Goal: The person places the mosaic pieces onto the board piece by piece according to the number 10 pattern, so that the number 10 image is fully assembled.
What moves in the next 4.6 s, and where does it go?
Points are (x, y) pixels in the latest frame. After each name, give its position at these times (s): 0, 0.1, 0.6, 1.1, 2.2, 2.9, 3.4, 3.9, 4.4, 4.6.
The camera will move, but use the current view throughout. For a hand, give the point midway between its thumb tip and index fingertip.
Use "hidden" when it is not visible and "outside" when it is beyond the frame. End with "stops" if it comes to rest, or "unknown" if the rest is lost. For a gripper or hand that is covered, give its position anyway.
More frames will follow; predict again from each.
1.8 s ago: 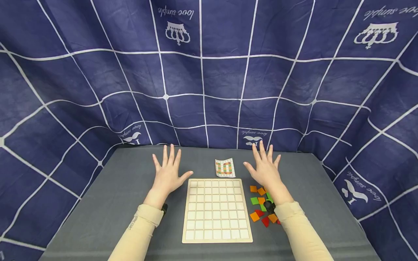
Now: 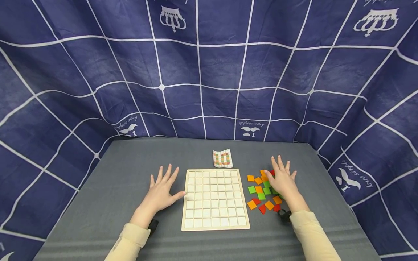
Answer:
green square mosaic tile: hidden (282, 197) (282, 197) (282, 197) (282, 193) (254, 179) (210, 178) (194, 180) (191, 181) (191, 181)
left hand: (178, 182) (178, 186) (181, 200) (182, 206) (189, 211) stops
right hand: (268, 166) (270, 167) (277, 175) (283, 189) (283, 197) (254, 182) (209, 181) (192, 181) (188, 181) (188, 182)

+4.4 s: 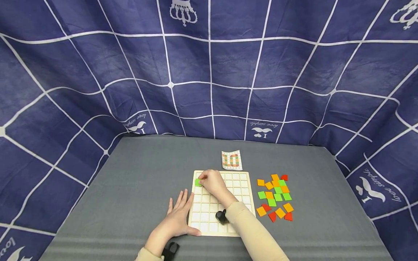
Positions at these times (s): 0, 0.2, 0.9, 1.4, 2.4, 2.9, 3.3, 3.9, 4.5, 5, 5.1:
orange square mosaic tile: (261, 183) (261, 183) (261, 183) (261, 183) (260, 181) (237, 178) (213, 179) (205, 183) stops
right hand: (195, 183) (196, 184) (220, 170) (258, 177) (257, 184) (235, 180) (211, 182) (202, 184) (204, 184) (198, 183) (198, 184)

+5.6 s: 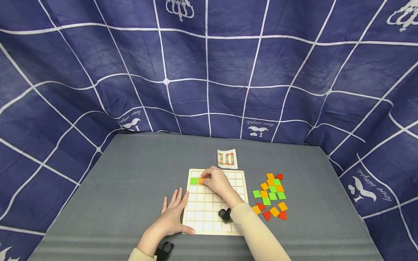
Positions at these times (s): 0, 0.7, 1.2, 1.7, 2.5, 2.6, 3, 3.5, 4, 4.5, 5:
green square mosaic tile: (257, 194) (257, 194) (257, 194) (257, 193) (228, 183) (222, 183) (203, 187) stops
right hand: (198, 181) (245, 181) (256, 195) (255, 197) (226, 186) (221, 187) (200, 189) (197, 190) (197, 191) (204, 187) (237, 179)

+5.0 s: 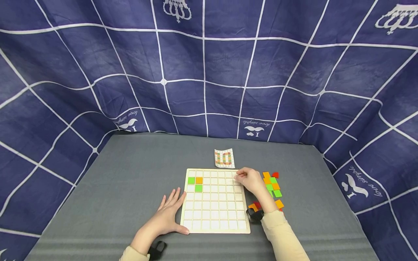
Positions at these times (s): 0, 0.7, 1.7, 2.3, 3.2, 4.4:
orange square mosaic tile: (261, 184) (261, 184) (261, 185) (241, 185) (200, 195) (198, 197)
right hand: (234, 178) (256, 184) (259, 189) (238, 188) (197, 196) (202, 194)

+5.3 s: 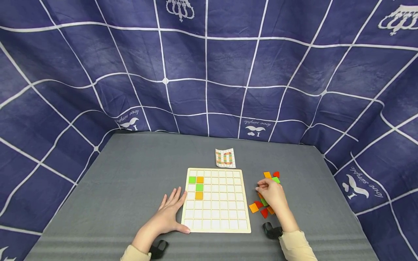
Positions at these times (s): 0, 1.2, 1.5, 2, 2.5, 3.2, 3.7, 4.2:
orange square mosaic tile: (261, 195) (260, 193) (259, 191) (250, 184) (220, 192) (197, 203) stops
right hand: (257, 190) (260, 198) (259, 196) (248, 189) (218, 195) (195, 206) stops

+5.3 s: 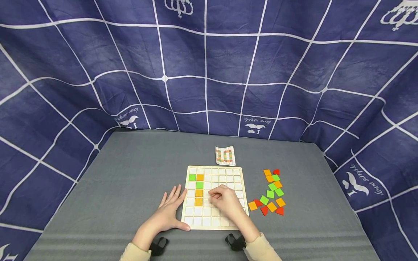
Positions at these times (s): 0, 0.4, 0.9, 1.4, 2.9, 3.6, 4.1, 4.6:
green square mosaic tile: (270, 194) (270, 194) (270, 194) (269, 194) (219, 200) (197, 210) stops
right hand: (207, 199) (249, 188) (270, 197) (268, 198) (215, 202) (193, 212) stops

